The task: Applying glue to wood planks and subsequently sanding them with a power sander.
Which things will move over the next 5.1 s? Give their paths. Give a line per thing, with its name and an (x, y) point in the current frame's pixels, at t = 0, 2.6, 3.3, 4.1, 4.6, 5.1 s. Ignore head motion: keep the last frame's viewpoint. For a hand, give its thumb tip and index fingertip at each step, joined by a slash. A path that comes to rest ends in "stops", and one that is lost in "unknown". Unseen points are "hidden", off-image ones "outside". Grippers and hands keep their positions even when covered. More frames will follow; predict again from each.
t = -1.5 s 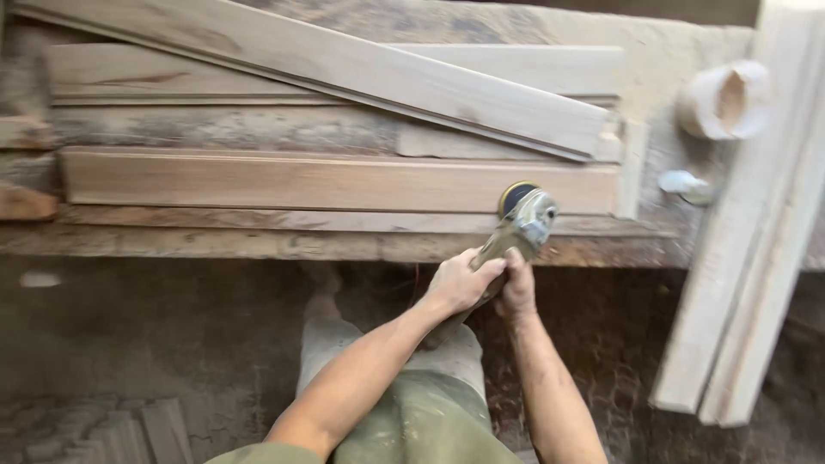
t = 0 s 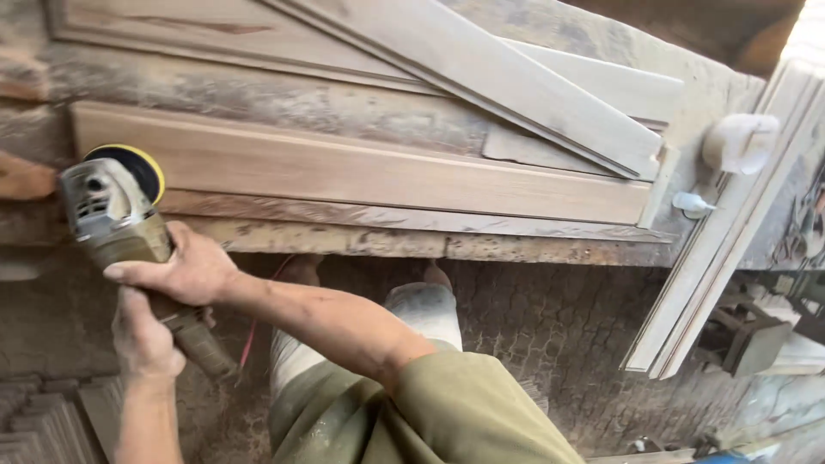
power sander with yellow disc: (135, 251) (546, 289) (543, 349) (532, 412) (546, 378) (615, 344)
long tan wooden plank: (387, 174) outside outside stops
long pale grooved wooden plank: (458, 58) (458, 58) (421, 13) (460, 126) (419, 159) (396, 163)
left hand: (134, 285)/(162, 265) outside (259, 38)/(275, 3) (400, 128)/(363, 102) (377, 173)/(347, 136) (476, 195)/(474, 169)
right hand: (126, 273)/(152, 250) (571, 292)/(555, 266) (565, 359)/(558, 330) (563, 429)/(545, 391) (578, 395)/(559, 360) (650, 342)/(627, 318)

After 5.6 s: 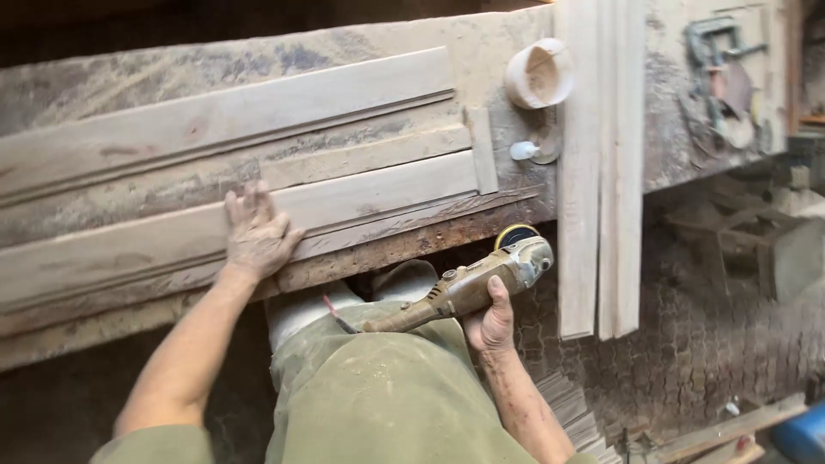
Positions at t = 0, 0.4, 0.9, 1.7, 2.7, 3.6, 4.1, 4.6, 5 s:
power sander with yellow disc: (474, 285) (397, 270) (222, 306) outside (14, 342) (452, 222) (441, 234) (389, 255) (419, 249)
long pale grooved wooden plank: (219, 232) (240, 231) stops
left hand: (305, 233)/(283, 223) (369, 329)/(363, 316) (229, 394)/(217, 395) outside (13, 376)/(54, 356) (453, 237)/(441, 242) (437, 251)/(427, 250) (386, 276)/(384, 275) (417, 267)/(411, 268)
right hand: (495, 278)/(480, 267) (405, 267)/(393, 255) (204, 314)/(217, 291) outside outside/(18, 339) (444, 227)/(435, 216) (428, 238)/(429, 230) (385, 260)/(388, 244) (412, 254)/(409, 245)

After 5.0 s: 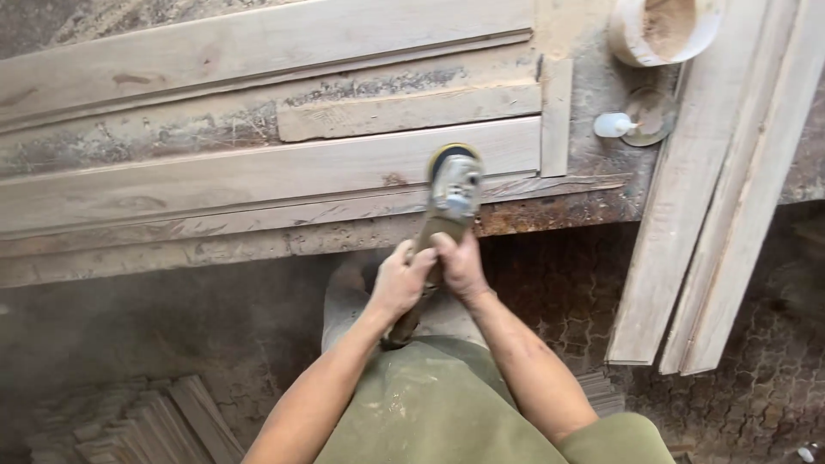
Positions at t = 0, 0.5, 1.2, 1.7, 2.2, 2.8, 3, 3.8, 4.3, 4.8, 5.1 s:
power sander with yellow disc: (442, 232) (379, 242) (483, 223) (210, 258) (159, 257) outside outside outside (125, 248) (489, 218) (326, 228)
left hand: (434, 254)/(429, 251) (367, 269)/(371, 265) (482, 248)/(465, 250) (185, 287)/(205, 278) (142, 282)/(166, 276) outside outside/(40, 299) outside/(35, 283) (126, 276)/(154, 270) (475, 230)/(463, 219) (313, 256)/(321, 253)
right hand: (430, 237)/(431, 224) (356, 252)/(371, 234) (488, 231)/(477, 226) (204, 268)/(214, 252) (141, 261)/(153, 258) outside outside outside (77, 265)/(108, 250) (503, 207)/(481, 206) (329, 235)/(319, 243)

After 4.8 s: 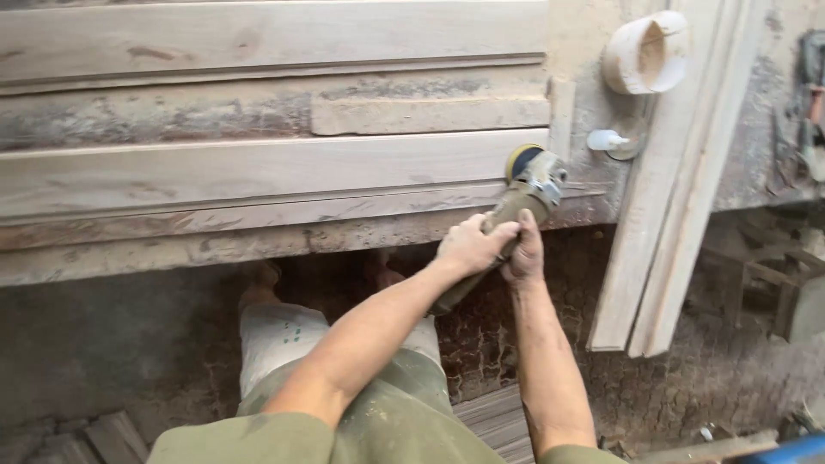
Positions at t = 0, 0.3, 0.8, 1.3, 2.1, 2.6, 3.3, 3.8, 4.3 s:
power sander with yellow disc: (513, 217) (367, 224) outside (198, 276) (402, 261) outside outside outside outside
long pale grooved wooden plank: (245, 170) (245, 170) (245, 170) (245, 170) (245, 170) (309, 126) (298, 103) (340, 195) (320, 235)
left hand: (512, 225)/(487, 219) (361, 250)/(354, 251) outside (198, 307)/(213, 295) (439, 293)/(398, 262) outside/(348, 461) outside outside outside
right hand: (522, 208)/(501, 208) (370, 231)/(356, 240) outside (171, 294)/(189, 272) (447, 265)/(443, 232) (470, 178)/(491, 169) (471, 156)/(495, 138) (473, 297)/(483, 301) (463, 380)/(470, 382)

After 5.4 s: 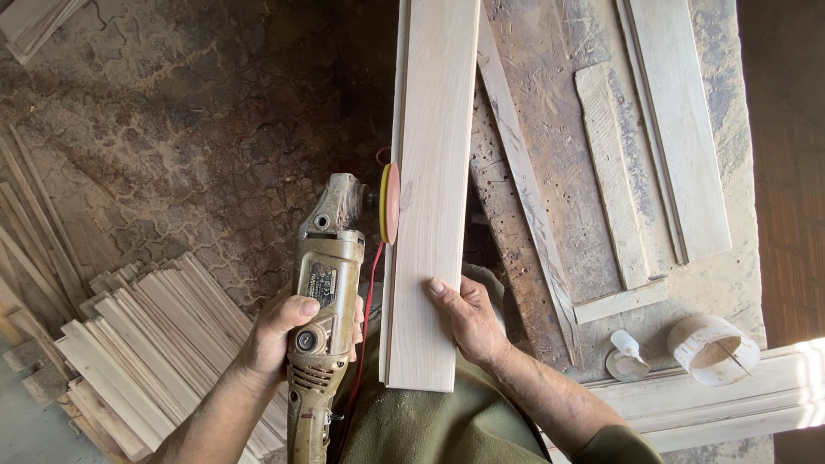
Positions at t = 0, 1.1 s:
power sander with yellow disc: (326, 290) (304, 280)
left hand: (312, 311)/(352, 290) (312, 312)/(288, 287)

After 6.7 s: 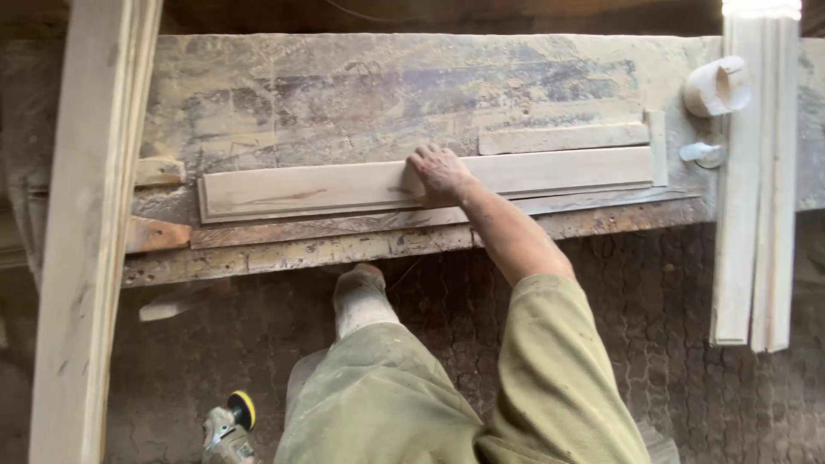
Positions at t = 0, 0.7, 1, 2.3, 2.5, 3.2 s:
power sander with yellow disc: hidden hidden (309, 349) (241, 266) (303, 255) (265, 264)
long pale plank with reddish streaks: (432, 183) (418, 191) (426, 195) (451, 196) stops
right hand: (420, 188)/(415, 164) (448, 202)/(440, 189) (548, 192)/(545, 195) (226, 283)/(234, 264) (278, 267)/(284, 258) (246, 286)/(249, 281)

